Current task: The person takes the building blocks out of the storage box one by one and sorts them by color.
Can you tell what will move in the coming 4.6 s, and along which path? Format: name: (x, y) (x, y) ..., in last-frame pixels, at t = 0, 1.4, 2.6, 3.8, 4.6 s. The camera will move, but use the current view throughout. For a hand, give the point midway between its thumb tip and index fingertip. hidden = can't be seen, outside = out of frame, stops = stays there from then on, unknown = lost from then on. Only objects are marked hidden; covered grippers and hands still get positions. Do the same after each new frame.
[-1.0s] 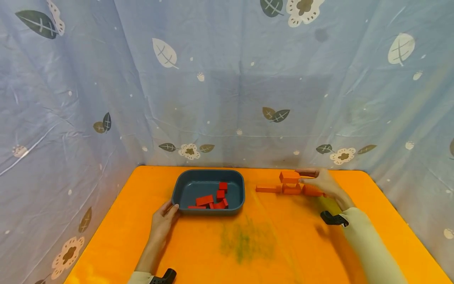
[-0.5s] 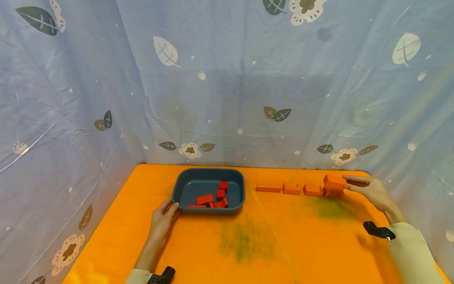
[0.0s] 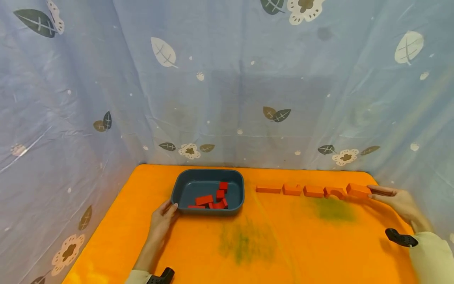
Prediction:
red arch block: (219, 204) (219, 204) (216, 204) (225, 192) (260, 199)

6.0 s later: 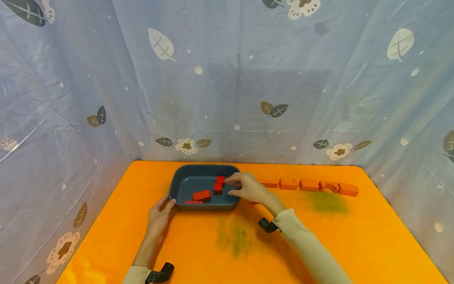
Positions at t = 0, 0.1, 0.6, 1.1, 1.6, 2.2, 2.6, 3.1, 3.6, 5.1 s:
red rectangular block: (201, 196) (201, 196) (201, 196) (201, 195) (206, 193) (224, 185) (258, 186) (282, 191) (281, 197) (281, 198)
right hand: (227, 190) (220, 191) (204, 195) (207, 196) (208, 193) (231, 185) (266, 185) (289, 193) (288, 198) (205, 201)

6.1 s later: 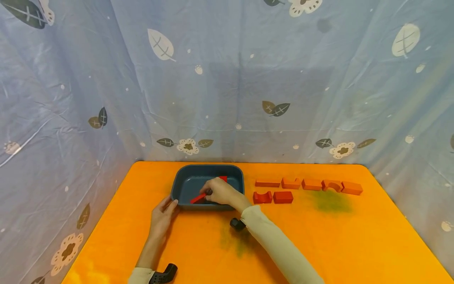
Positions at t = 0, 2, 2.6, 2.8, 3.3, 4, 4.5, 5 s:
thin red bar block: (199, 198) (301, 194) (304, 197) stops
right hand: (203, 197) (306, 193) (311, 197) (309, 193) (279, 184) (230, 188) (222, 189) (223, 190)

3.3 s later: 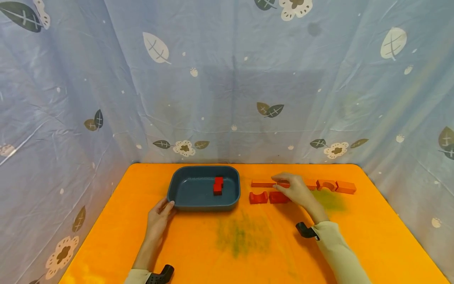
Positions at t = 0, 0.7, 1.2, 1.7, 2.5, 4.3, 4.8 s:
red cube: (218, 189) (218, 189) (217, 189) (218, 191) (221, 188) hidden (315, 198)
right hand: (274, 184) (226, 189) (218, 190) (219, 191) (223, 188) unknown

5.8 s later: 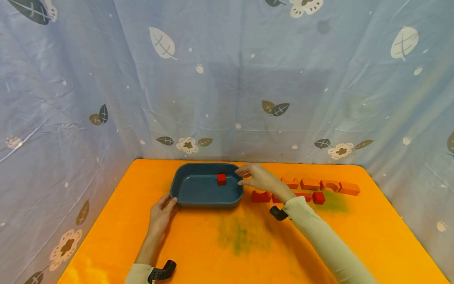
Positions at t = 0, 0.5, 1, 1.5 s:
right hand: (238, 179) (222, 181) (223, 184) (222, 180)

